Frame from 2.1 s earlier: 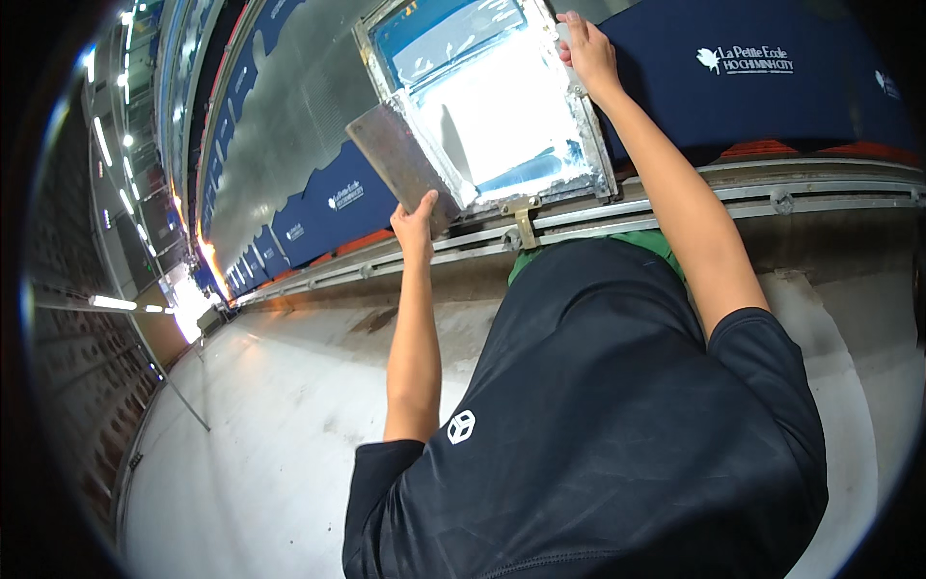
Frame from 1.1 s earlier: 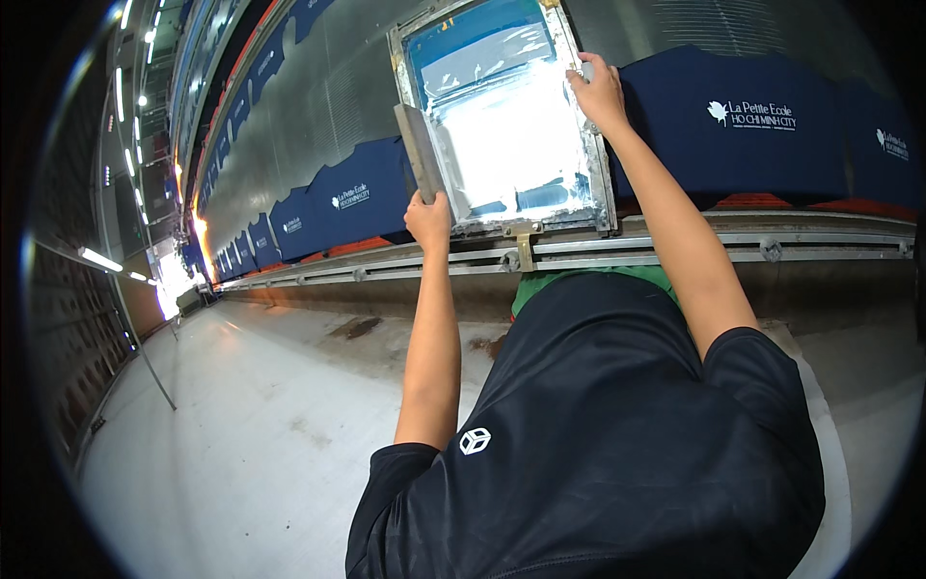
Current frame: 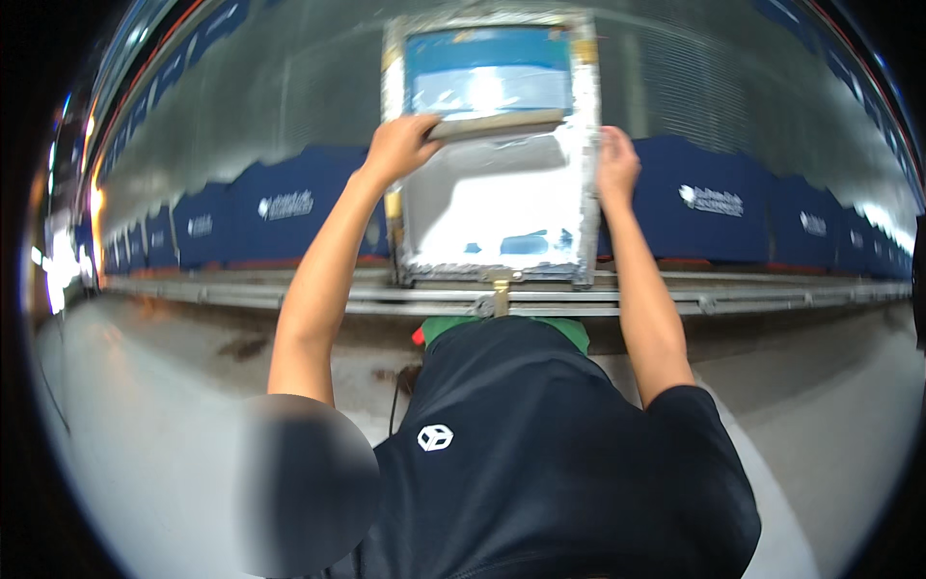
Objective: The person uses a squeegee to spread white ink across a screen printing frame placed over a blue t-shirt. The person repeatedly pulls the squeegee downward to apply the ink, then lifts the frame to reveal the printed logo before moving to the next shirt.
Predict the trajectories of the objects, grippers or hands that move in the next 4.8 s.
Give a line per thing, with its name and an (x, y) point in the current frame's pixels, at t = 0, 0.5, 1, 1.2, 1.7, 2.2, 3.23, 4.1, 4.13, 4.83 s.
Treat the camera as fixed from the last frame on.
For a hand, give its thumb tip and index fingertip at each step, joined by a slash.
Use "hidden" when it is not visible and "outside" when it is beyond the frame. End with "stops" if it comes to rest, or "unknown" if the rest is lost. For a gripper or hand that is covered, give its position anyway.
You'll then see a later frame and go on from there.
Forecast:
flat grey squeegee: (489, 126) (500, 133) (501, 114) (501, 118) (490, 259) (497, 122) (503, 240) (510, 122) (509, 119) (429, 258)
metal screen printing frame with blue mesh: (489, 148) (495, 159) (492, 143) (492, 143) (492, 143) (492, 143) (492, 143) (492, 143) (492, 143) (423, 149)
left hand: (439, 141)/(440, 122) (450, 148)/(450, 129) (450, 129)/(453, 109) (451, 137)/(448, 119) (431, 275)/(450, 249) (445, 138)/(446, 119) (447, 245)/(454, 229) (475, 140)/(464, 117) (472, 138)/(465, 114) (393, 280)/(401, 249)
right hand: (606, 131)/(608, 129) (615, 133)/(611, 131) (549, 125)/(557, 98) (549, 128)/(553, 110) (558, 276)/(539, 248) (545, 137)/(554, 120) (562, 241)/(551, 222) (614, 122)/(620, 119) (608, 126)/(611, 123) (530, 109)/(530, 109)

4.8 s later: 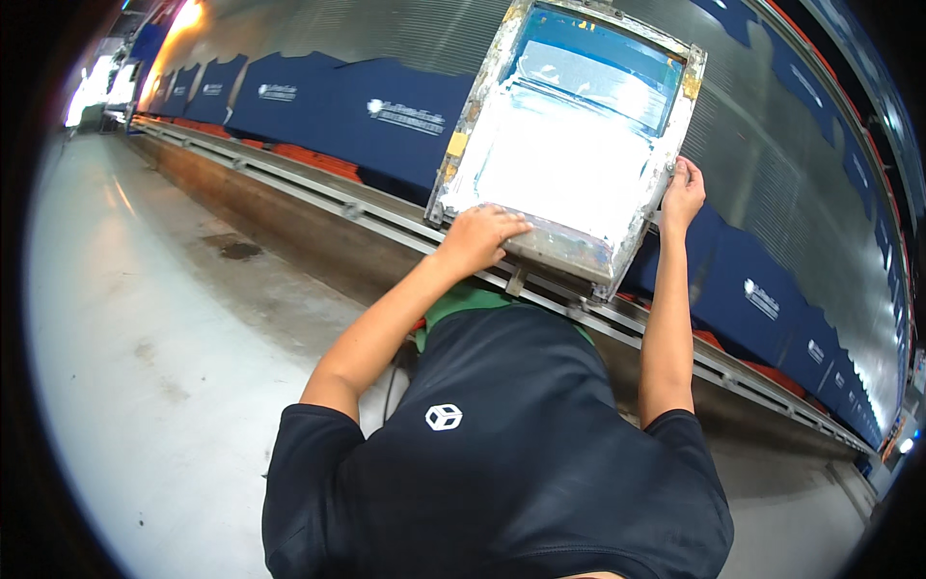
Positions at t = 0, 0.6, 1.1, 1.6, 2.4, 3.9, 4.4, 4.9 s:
flat grey squeegee: (548, 246) (397, 165) (438, 67) (393, 166) (421, 120) (406, 148) (445, 78) (374, 182)
metal screen printing frame with blue mesh: (570, 142) (439, 92) (427, 87) (427, 87) (427, 87) (427, 87) (447, 95) (426, 85)
left hand: (499, 251)/(525, 226) (346, 161)/(369, 149) (394, 70)/(409, 58) (351, 158)/(373, 147) (379, 113)/(394, 102) (395, 153)/(393, 132) (413, 83)/(424, 64) (344, 196)/(363, 174)
right hand: (681, 163)/(677, 162) (534, 104)/(537, 106) (465, 79)/(491, 65) (445, 189)/(439, 165) (459, 136)/(466, 121) (425, 158)/(462, 153) (540, 106)/(543, 105) (539, 70)/(538, 69)

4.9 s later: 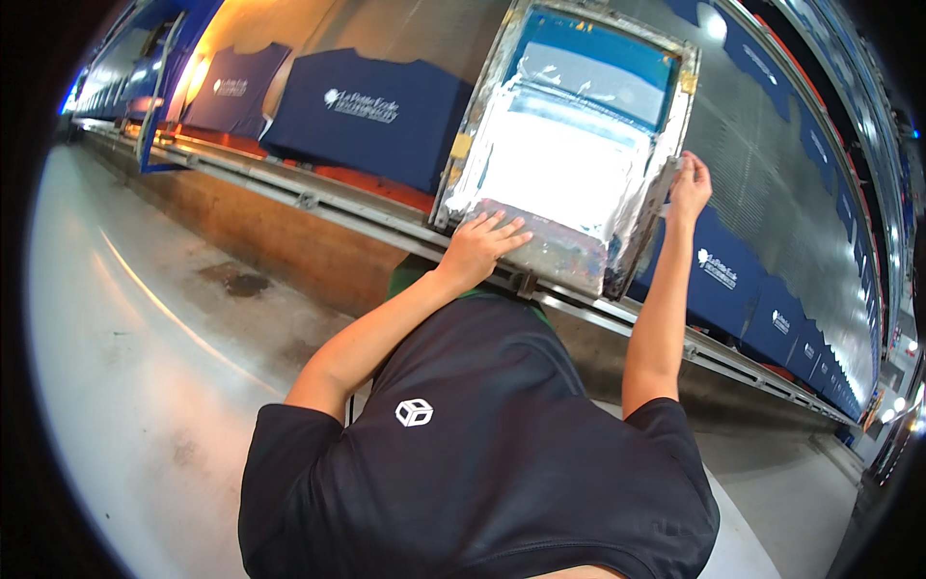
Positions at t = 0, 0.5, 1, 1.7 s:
flat grey squeegee: (538, 245) (369, 126) (271, 72) (234, 59)
metal screen printing frame with blue mesh: (567, 138) (423, 82) (389, 59) (307, 2)
left hand: (490, 254)/(527, 235) (343, 174)/(351, 148) (249, 83)/(272, 85) (221, 58)/(241, 79)
right hand: (687, 158)/(682, 155) (537, 72)/(534, 71) (506, 49)/(504, 48) (423, 54)/(433, 48)

